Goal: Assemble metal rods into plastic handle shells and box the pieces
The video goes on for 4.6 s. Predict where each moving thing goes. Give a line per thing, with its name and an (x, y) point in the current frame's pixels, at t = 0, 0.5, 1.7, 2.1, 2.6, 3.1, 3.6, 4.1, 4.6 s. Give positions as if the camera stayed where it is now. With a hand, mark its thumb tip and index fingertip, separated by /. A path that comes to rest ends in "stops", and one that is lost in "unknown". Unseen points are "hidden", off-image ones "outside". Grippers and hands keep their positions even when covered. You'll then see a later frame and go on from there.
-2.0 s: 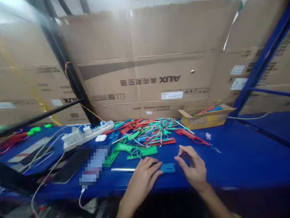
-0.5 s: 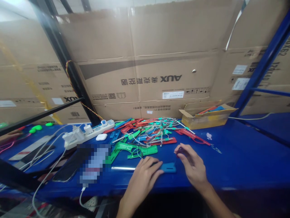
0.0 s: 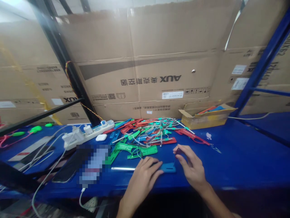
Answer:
right hand: (178, 156)/(175, 147) (180, 154)/(176, 145) (177, 156)/(177, 150) (178, 155)/(177, 148) (179, 154)/(178, 147) (179, 155)/(177, 149) (182, 154)/(178, 149) (184, 152)/(177, 148) (184, 152)/(178, 149)

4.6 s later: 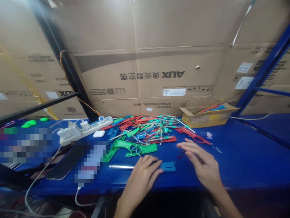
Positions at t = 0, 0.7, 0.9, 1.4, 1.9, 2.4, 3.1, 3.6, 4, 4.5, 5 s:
blue utility lighter with metal tube: (155, 167) (156, 167) (156, 166) (156, 167) (156, 166) (155, 166) (155, 166) (156, 166) (157, 167) (153, 167) (150, 160)
small screwdriver with red and blue handle: (179, 157) (177, 157) (177, 157) (177, 157) (180, 157) (180, 154) (182, 150) (184, 153) (185, 151) stops
left hand: (162, 170)/(165, 161) (162, 170)/(166, 161) (162, 170)/(166, 161) (162, 170)/(166, 162) (162, 171)/(165, 162) (162, 170)/(165, 162) (162, 170)/(165, 161) (162, 171)/(165, 162) (164, 177)/(163, 155) (157, 170)/(160, 159) (144, 161)/(149, 167)
right hand: (186, 152)/(180, 148) (180, 156)/(174, 151) (176, 157)/(174, 154) (181, 154)/(173, 148) (185, 156)/(176, 147) (184, 152)/(178, 144) (182, 150)/(180, 147) (188, 155)/(185, 152) (181, 156)/(177, 155) (159, 173)/(154, 162) (163, 168)/(155, 158)

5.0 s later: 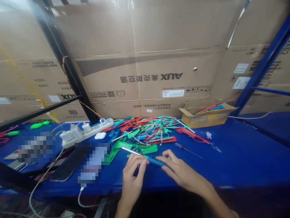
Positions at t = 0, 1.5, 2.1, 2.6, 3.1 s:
blue utility lighter with metal tube: (151, 160) (159, 147) (169, 137) (223, 105) hidden
left hand: (145, 162)/(149, 167) (160, 168)/(159, 174) stops
right hand: (164, 168)/(155, 159) (167, 157)/(166, 157) (177, 148)/(177, 137) (242, 87)/(240, 97) unknown

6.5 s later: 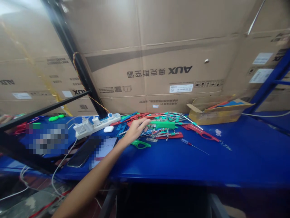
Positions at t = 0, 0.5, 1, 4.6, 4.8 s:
green plastic handle shell: (162, 125) (161, 134) (165, 147) (161, 142) (161, 142)
left hand: (150, 119)/(148, 129) (157, 132)/(157, 133) (131, 148)/(130, 141) (166, 132)/(162, 124) (165, 132)/(160, 123)

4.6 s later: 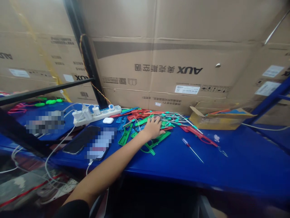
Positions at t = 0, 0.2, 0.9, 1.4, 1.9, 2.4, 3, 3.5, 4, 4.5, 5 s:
red handle shell with finger loop: hidden hidden hidden hidden (147, 114) (151, 108) (175, 125) (170, 150) (172, 153) stops
left hand: (165, 132)/(162, 123) (165, 132)/(161, 122) (143, 115)/(141, 112) (147, 118)/(147, 114) (148, 117)/(146, 113) (149, 110)/(149, 105) (172, 127)/(171, 117) (158, 117)/(157, 118) (159, 122)/(160, 121) (153, 114)/(154, 114) (156, 114)/(155, 113)

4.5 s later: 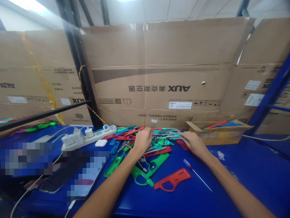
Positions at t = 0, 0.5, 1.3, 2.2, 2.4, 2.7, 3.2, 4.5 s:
red handle shell with finger loop: (173, 180) (173, 180) (173, 180) (173, 180) (173, 180) (173, 180) (166, 182) (159, 186)
metal rod with green collar and wires: hidden hidden hidden (173, 140) (164, 129) (161, 156) (179, 161) (147, 174)
left hand: (150, 132)/(151, 132) (153, 131)/(152, 131) (156, 132)/(156, 130) (170, 142)/(167, 151) (161, 134)/(165, 146) (159, 161)/(169, 185) (160, 199)/(165, 189) (147, 179)/(152, 174)
right hand: (180, 137)/(176, 136) (181, 135)/(176, 132) (175, 142)/(171, 140) (180, 138)/(181, 129) (179, 143)/(179, 131) (165, 172)/(157, 164) (180, 162)/(176, 181) (169, 185)/(165, 176)

